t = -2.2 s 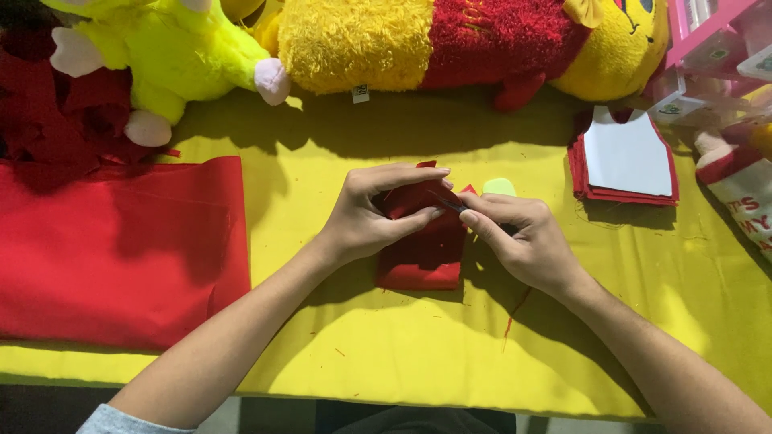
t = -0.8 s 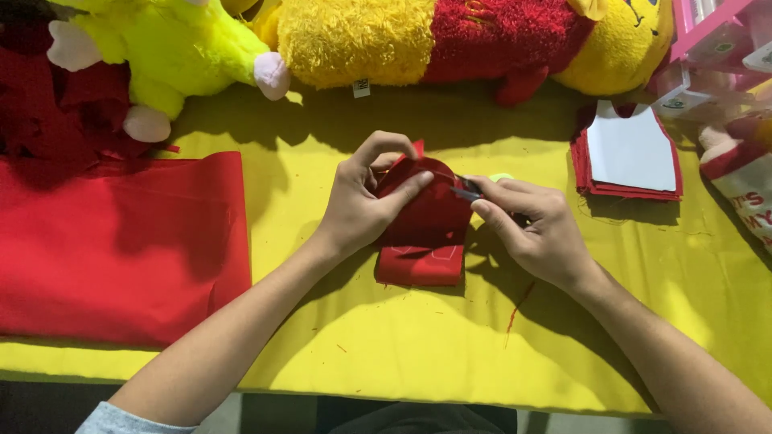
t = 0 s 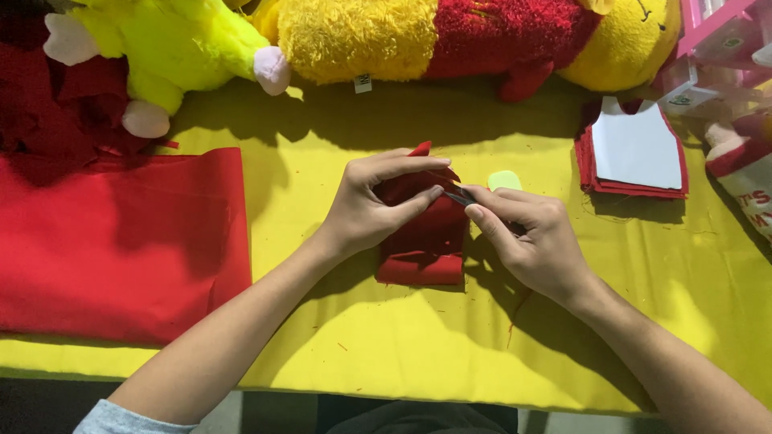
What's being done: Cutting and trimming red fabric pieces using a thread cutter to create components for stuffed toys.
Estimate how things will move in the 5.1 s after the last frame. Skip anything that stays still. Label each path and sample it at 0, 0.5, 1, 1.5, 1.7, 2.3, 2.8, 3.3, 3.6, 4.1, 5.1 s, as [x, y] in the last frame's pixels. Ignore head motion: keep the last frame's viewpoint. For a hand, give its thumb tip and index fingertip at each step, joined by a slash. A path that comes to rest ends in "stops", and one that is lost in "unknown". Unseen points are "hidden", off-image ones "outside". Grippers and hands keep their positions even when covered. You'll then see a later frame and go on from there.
small red fabric piece with chalk outline: [425, 225] [424, 228] [424, 229] [423, 231] [423, 231] [423, 233] [422, 234] [422, 237] [423, 237] [423, 239] [456, 205]
black thread cutter: [470, 200] [470, 201] [470, 203] [470, 203] [470, 203] [467, 202] [466, 203] [465, 203] [465, 204] [464, 206] [537, 166]
left hand: [440, 189]/[447, 161] [442, 194]/[453, 162] [442, 203]/[456, 174] [442, 206]/[456, 176] [442, 204]/[455, 176] [444, 205]/[457, 175] [445, 207]/[460, 176] [443, 212]/[459, 179] [444, 212]/[460, 180] [445, 214]/[462, 178] [444, 183]/[409, 102]
right hand: [474, 206]/[456, 186] [471, 205]/[454, 185] [473, 209]/[454, 188] [469, 208]/[452, 187] [472, 209]/[455, 188] [471, 205]/[452, 183] [469, 208]/[449, 183] [468, 211]/[450, 189] [465, 212]/[447, 193] [465, 211]/[447, 194] [495, 159]/[502, 174]

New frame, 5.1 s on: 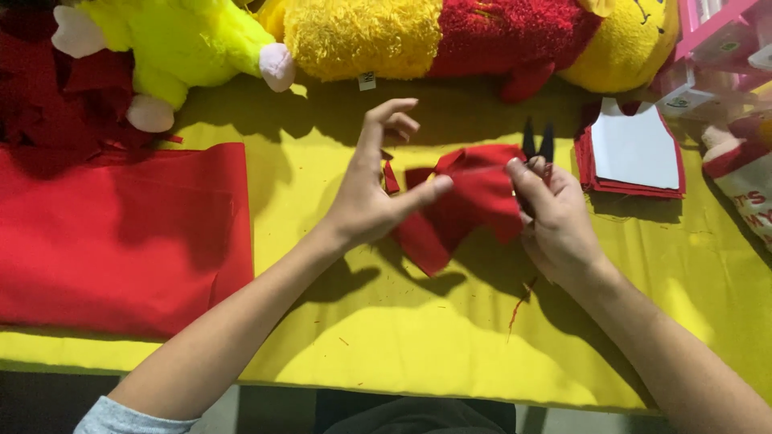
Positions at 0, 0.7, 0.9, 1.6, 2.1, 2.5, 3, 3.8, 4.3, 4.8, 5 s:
small red fabric piece with chalk outline: [458, 203] [440, 207] [444, 198] [423, 218] [419, 214] [418, 213] [419, 214] [417, 230] stops
black thread cutter: [538, 165] [524, 174] [518, 182] [477, 211] [475, 204] [475, 204] [477, 202] [473, 213] stops
left hand: [447, 181]/[413, 100] [424, 192]/[441, 133] [440, 208]/[450, 145] [436, 201]/[445, 166] [428, 199]/[439, 162] [430, 198]/[438, 159] [431, 199]/[440, 160] [431, 221]/[449, 180] stops
right hand: [496, 158]/[503, 173] [493, 177]/[498, 185] [481, 181]/[490, 195] [483, 205]/[461, 220] [488, 203]/[478, 236] [484, 203]/[483, 243] [487, 199]/[488, 239] [480, 213]/[479, 250] [483, 224]/[462, 226] [478, 219]/[461, 218] [478, 220]/[460, 215]

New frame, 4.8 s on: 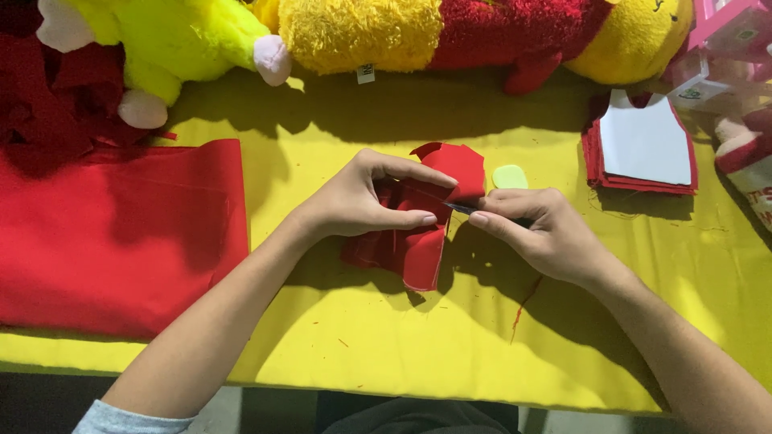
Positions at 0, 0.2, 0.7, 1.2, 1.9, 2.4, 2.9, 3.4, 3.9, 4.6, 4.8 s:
small red fabric piece with chalk outline: [419, 231] [418, 232] [419, 234] [420, 235] [422, 212] [420, 214] stops
left hand: [434, 220]/[455, 178] [434, 220]/[455, 177] [434, 220]/[456, 180] [435, 224]/[458, 183] [437, 227]/[459, 181] [436, 234]/[462, 185] [436, 237]/[461, 186] [436, 241]/[463, 187] stops
right hand: [481, 216]/[464, 216] [482, 217]/[463, 213] [481, 218]/[465, 223] [477, 219]/[466, 229] [476, 217]/[474, 237] [472, 219]/[466, 240] [477, 223]/[459, 226] [473, 225]/[457, 226] [472, 224]/[452, 224] stops

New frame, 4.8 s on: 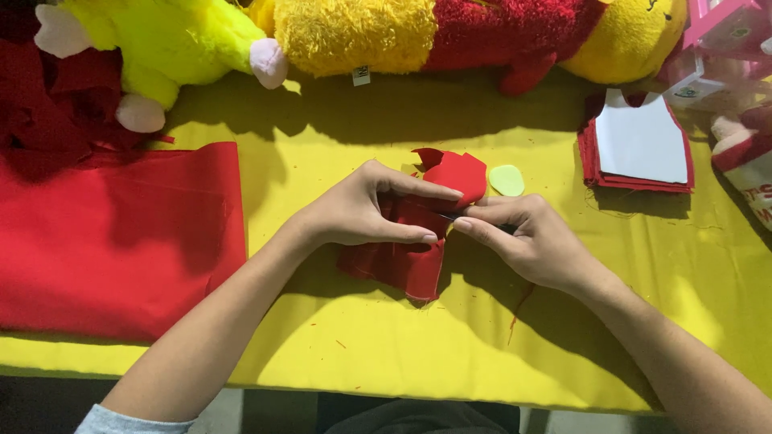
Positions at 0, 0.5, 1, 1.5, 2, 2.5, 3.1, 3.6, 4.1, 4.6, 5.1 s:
small red fabric piece with chalk outline: [417, 219] [417, 219] [423, 223] [430, 212] [435, 189] [427, 190] [428, 189] [427, 190] [430, 197] [427, 204] [426, 206]
black thread cutter: [460, 218] [459, 216] [469, 199] [491, 194] [503, 189] [483, 195] [476, 189] [476, 194] [474, 189] [471, 197] [471, 196]
left hand: [437, 242]/[462, 190] [436, 244]/[461, 192] [426, 200]/[457, 150] [437, 196]/[439, 141] [424, 174]/[426, 119] [437, 173]/[429, 150] [435, 172]/[430, 156] [437, 171]/[431, 155] [444, 179]/[435, 163] [449, 187]/[439, 169] [454, 191]/[445, 173]
right hand: [464, 225]/[446, 228] [468, 225]/[449, 223] [477, 211]/[455, 201] [479, 202]/[472, 195] [476, 195]/[473, 195] [479, 199]/[468, 190] [490, 187]/[486, 235] [486, 186]/[500, 242] [480, 192]/[485, 239] [479, 205]/[462, 184] [477, 204]/[460, 183]

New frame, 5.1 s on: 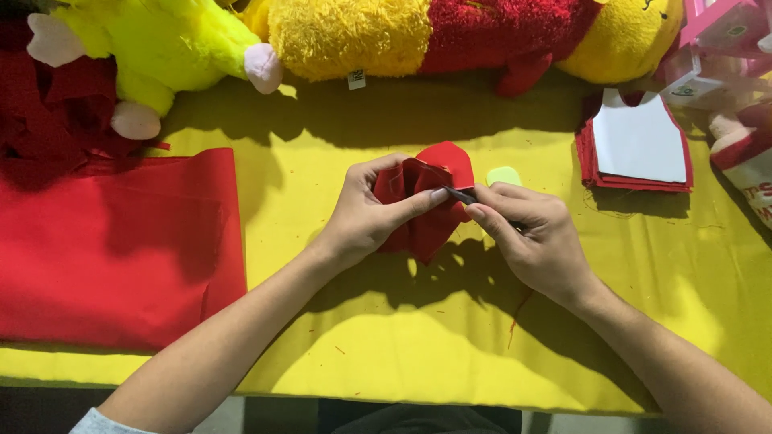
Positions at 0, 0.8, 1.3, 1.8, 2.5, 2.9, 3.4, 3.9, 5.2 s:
small red fabric piece with chalk outline: [425, 211] [426, 214] [428, 211] [429, 212] [432, 216] [431, 198] [432, 214] [420, 195] [440, 189]
black thread cutter: [469, 200] [469, 200] [471, 198] [471, 199] [469, 199] [469, 199] [473, 194] [489, 181] [505, 196]
left hand: [452, 195]/[442, 178] [456, 199]/[446, 182] [454, 191]/[449, 181] [454, 191]/[450, 184] [456, 198]/[454, 196] [460, 203]/[457, 197] [456, 196]/[454, 192] [421, 164]/[416, 127] [442, 177]/[445, 149]
right hand: [476, 208]/[459, 187] [477, 207]/[458, 188] [477, 205]/[459, 188] [479, 207]/[458, 188] [476, 206]/[459, 186] [477, 206]/[460, 190] [480, 203]/[462, 187] [499, 186]/[478, 209] [473, 198]/[474, 201]

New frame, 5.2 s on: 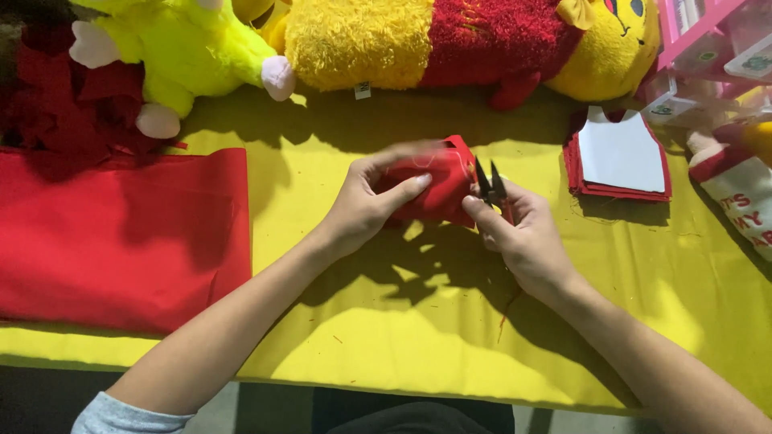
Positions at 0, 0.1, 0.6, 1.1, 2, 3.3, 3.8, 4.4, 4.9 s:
small red fabric piece with chalk outline: [434, 186] [433, 178] [422, 180] [423, 182] [427, 174] stops
black thread cutter: [493, 194] [486, 195] [476, 196] [476, 199] [473, 188] stops
left hand: [436, 175]/[439, 150] [441, 184]/[438, 156] [433, 166]/[416, 133] [431, 164]/[417, 130] [438, 182]/[426, 127] [438, 184]/[422, 122] [442, 189]/[427, 127] stops
right hand: [464, 196]/[466, 198] [455, 199]/[454, 196] [467, 196]/[454, 218] [477, 196]/[472, 233] [476, 194]/[461, 176] stops

